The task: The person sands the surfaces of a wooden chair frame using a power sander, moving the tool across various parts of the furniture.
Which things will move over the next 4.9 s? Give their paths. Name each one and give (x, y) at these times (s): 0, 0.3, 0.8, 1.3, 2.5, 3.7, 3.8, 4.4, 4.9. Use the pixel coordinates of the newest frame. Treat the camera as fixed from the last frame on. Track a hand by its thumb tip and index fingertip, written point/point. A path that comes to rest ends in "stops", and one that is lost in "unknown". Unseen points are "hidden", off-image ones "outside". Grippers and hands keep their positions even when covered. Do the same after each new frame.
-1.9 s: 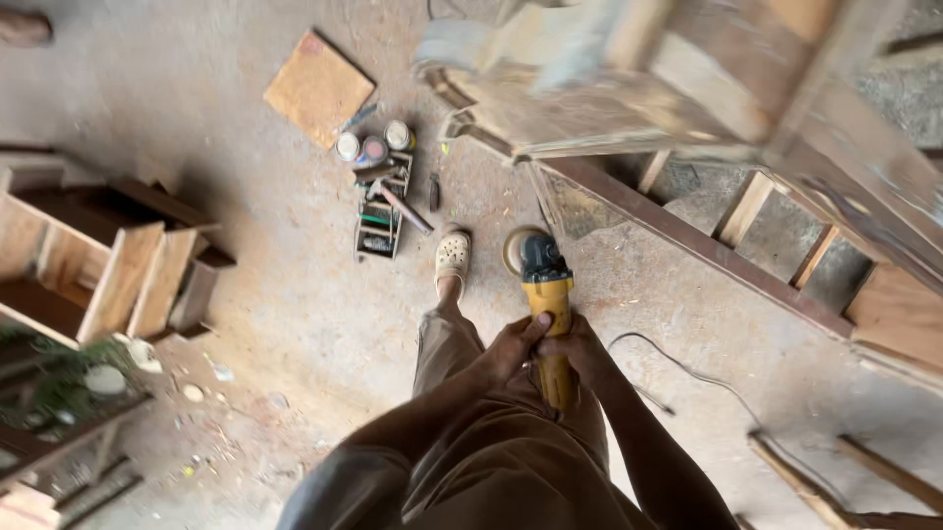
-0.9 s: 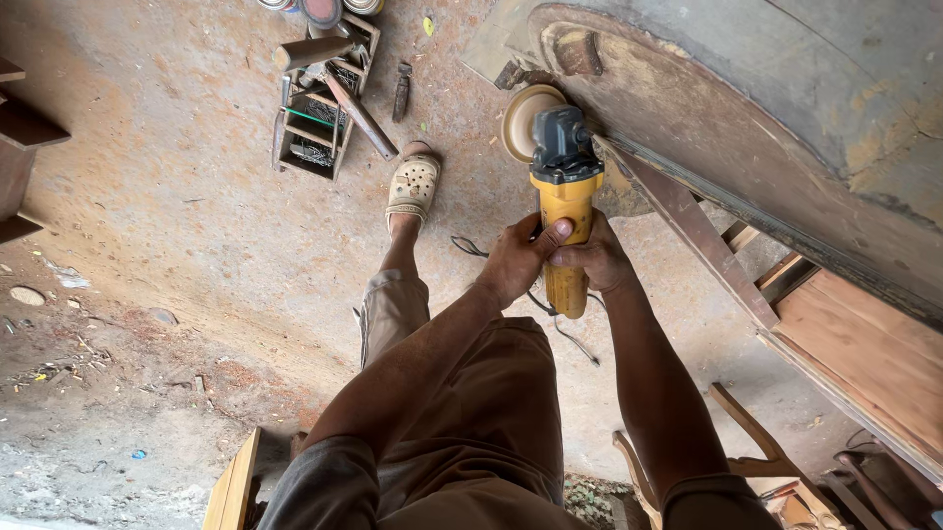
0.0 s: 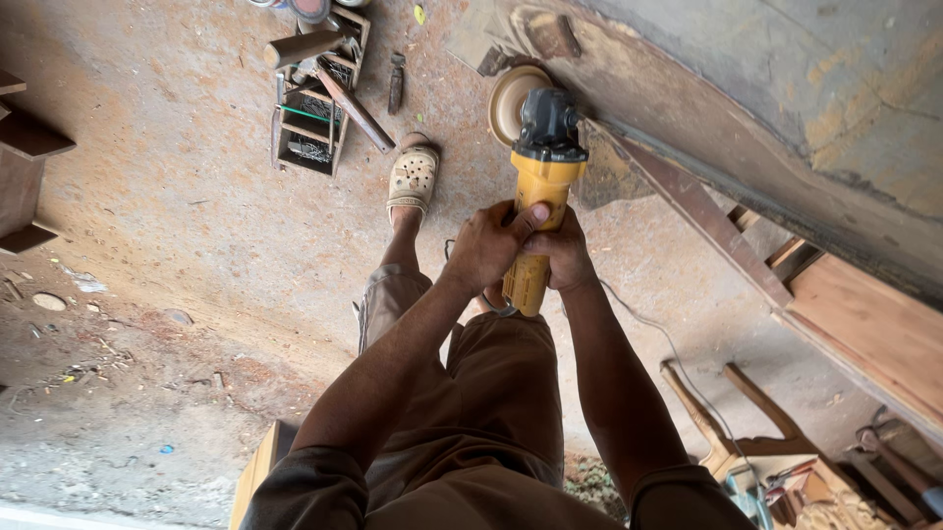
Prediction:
yellow angle grinder with sanding disc: (541, 194) (537, 202) (529, 199) (521, 192) (502, 216) (549, 277) (572, 287) (594, 220) (620, 239)
left hand: (545, 208)/(529, 222) (540, 210)/(517, 236) (534, 207)/(503, 244) (530, 222)/(516, 209) (501, 227)/(488, 242) (551, 285)/(534, 300) (577, 297)/(564, 304) (594, 225)/(571, 236) (621, 236)/(595, 242)
right hand: (530, 243)/(519, 210) (520, 248)/(512, 214) (512, 242)/(506, 209) (496, 237)/(494, 205) (478, 260)/(477, 231) (533, 308)/(528, 287) (551, 316)/(549, 293) (574, 249)/(579, 221) (606, 255)/(613, 239)

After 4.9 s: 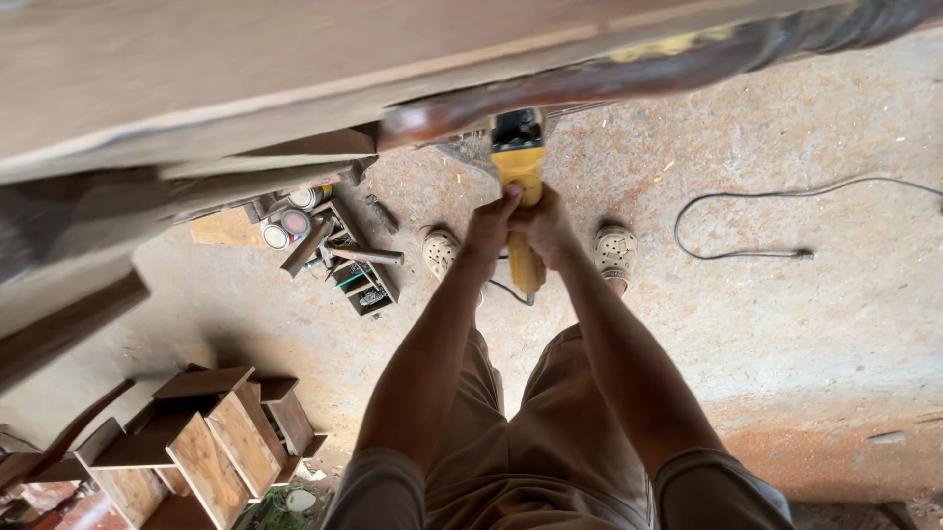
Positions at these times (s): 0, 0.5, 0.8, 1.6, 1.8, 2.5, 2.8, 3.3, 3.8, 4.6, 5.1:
yellow angle grinder with sanding disc: (522, 185) (459, 203) (539, 194) (481, 261) (536, 236) hidden hidden hidden hidden hidden hidden
left hand: (514, 185)/(526, 201) (451, 206)/(464, 213) (529, 177)/(534, 182) (447, 194)/(466, 198) unknown
right hand: (502, 215)/(509, 194) (447, 226)/(454, 209) (512, 207)/(518, 190) (454, 221)/(463, 206) (518, 191)/(523, 186) (479, 207)/(477, 202) (540, 188)/(538, 183) (508, 201)/(507, 194) (520, 201)/(519, 194) (493, 202)/(495, 194) (480, 211)/(483, 201)

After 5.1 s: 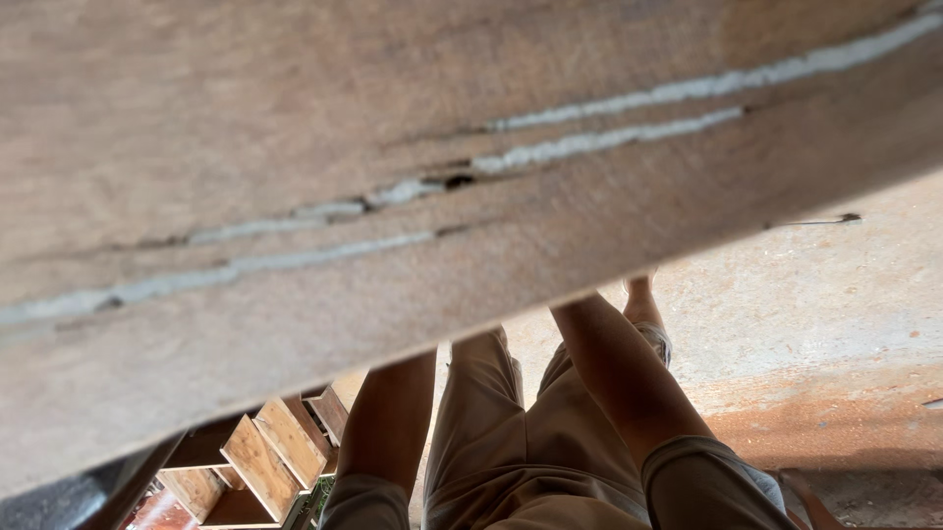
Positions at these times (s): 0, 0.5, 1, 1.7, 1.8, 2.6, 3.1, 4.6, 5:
yellow angle grinder with sanding disc: hidden hidden (523, 240) (449, 202) (455, 211) (521, 189) (469, 272) (694, 270) (847, 349)
left hand: (438, 206)/(442, 202) (436, 195)/(438, 191) (482, 174)/(481, 170) (435, 195)/(461, 217) (450, 213)/(472, 227) (513, 183)/(514, 212) (436, 217)/(448, 213) (664, 367)/(694, 308) (786, 454)/(782, 387)
right hand: (505, 208)/(507, 197) (478, 201)/(480, 189) (493, 197)/(498, 187) (431, 227)/(437, 207) (445, 246)/(447, 222) (499, 211)/(502, 194) (440, 245)/(439, 233) (677, 273)/(657, 265) (845, 363)/(811, 346)

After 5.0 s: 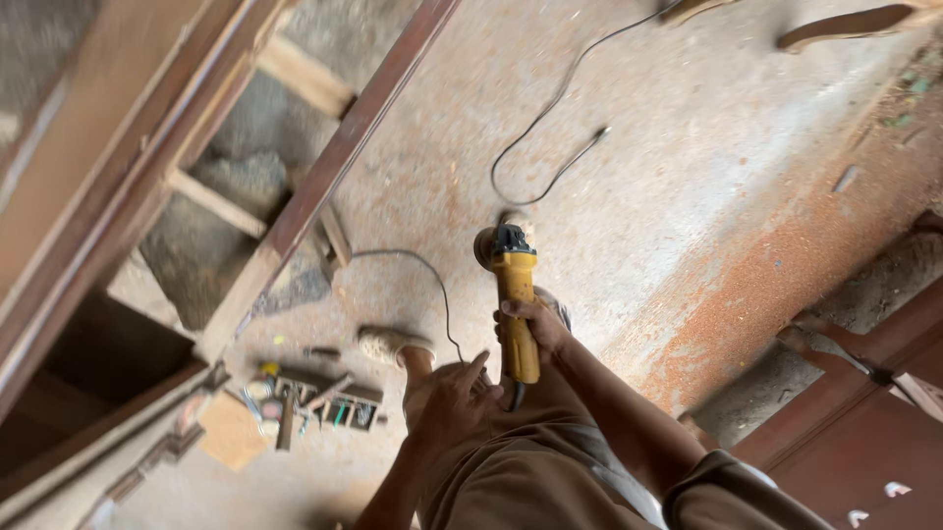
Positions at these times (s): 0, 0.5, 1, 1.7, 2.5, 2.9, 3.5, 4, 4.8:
yellow angle grinder with sanding disc: (514, 291) (697, 270) (687, 293) (778, 171) (626, 139) (493, 261) (408, 190) (375, 177) (370, 196)
left hand: (501, 392)/(486, 347) (384, 424)/(370, 412) (376, 435)/(367, 428) (431, 437)/(426, 439) (545, 290)/(529, 280) (493, 337)/(490, 324) (437, 268)/(415, 249) (460, 207)/(440, 183) (449, 215)/(423, 198)
right hand: (508, 306)/(502, 301) (704, 252)/(690, 244) (700, 272)/(659, 261) (797, 134)/(745, 152) (621, 133)/(603, 145) (482, 262)/(482, 266) (424, 214)/(409, 205) (395, 187)/(377, 186) (388, 204)/(378, 203)

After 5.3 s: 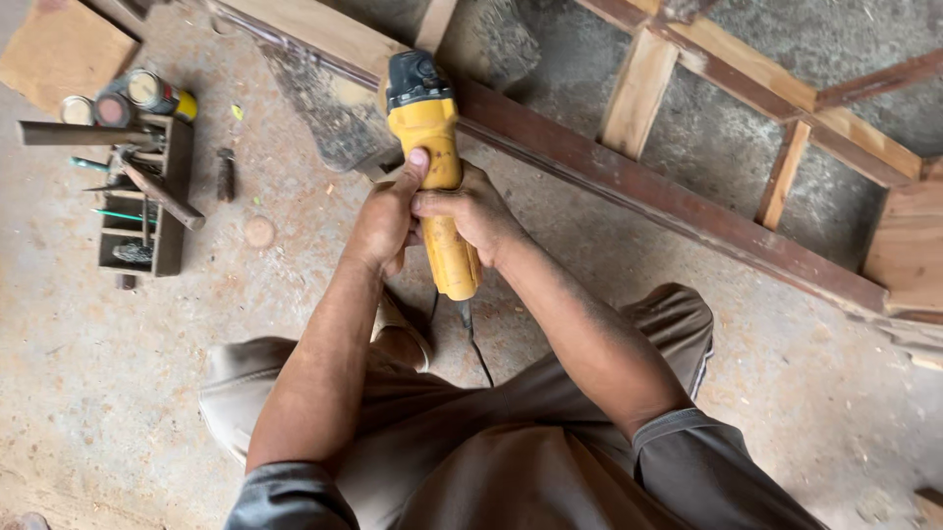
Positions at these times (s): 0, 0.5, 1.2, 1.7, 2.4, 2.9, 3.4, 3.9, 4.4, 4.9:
yellow angle grinder with sanding disc: (433, 162) (607, 236) (582, 218) (623, 240) (696, 278) (537, 199) (651, 236) (517, 181) (629, 222) (705, 253)
left hand: (416, 153)/(447, 186) (600, 228)/(592, 276) (574, 208)/(578, 247) (626, 233)/(614, 270) (702, 267)/(675, 300) (539, 196)/(545, 236) (655, 225)/(634, 269) (510, 168)/(527, 212) (633, 208)/(625, 256) (640, 355)/(689, 337)
right hand: (419, 204)/(416, 176) (584, 266)/(583, 248) (554, 250)/(559, 226) (598, 264)/(595, 248) (676, 295)/(668, 276) (523, 240)/(523, 214) (624, 259)/(620, 238) (499, 216)/(499, 197) (610, 248)/(606, 232) (684, 270)/(677, 257)

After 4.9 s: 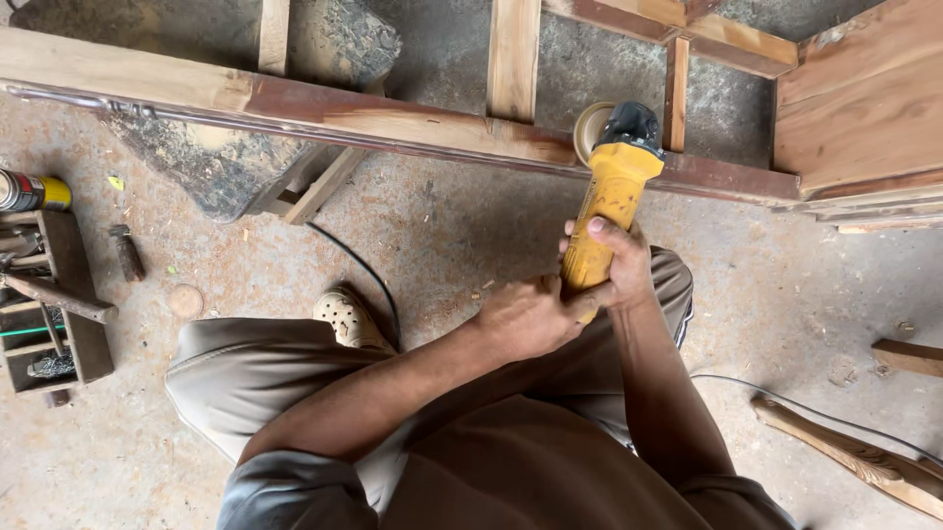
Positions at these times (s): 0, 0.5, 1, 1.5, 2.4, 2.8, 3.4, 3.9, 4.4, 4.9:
yellow angle grinder with sanding disc: (610, 199) (613, 226) (611, 237) (632, 231) (616, 227) (618, 229) (616, 223) (595, 243) (616, 245) (595, 242)
left hand: (579, 315)/(616, 285) (561, 347)/(609, 318) (562, 333)/(606, 316) (597, 328)/(621, 314) (572, 332)/(607, 316) (579, 331)/(611, 316) (563, 326)/(608, 313) (540, 364)/(583, 327) (554, 354)/(598, 321) (554, 363)/(595, 313)
right hand: (597, 221)/(589, 209) (591, 258)/(580, 234) (601, 278)/(577, 236) (625, 276)/(605, 244) (611, 271)/(587, 239) (615, 271)/(589, 240) (615, 276)/(582, 235) (587, 292)/(569, 244) (602, 290)/(586, 243) (586, 291)/(567, 246)

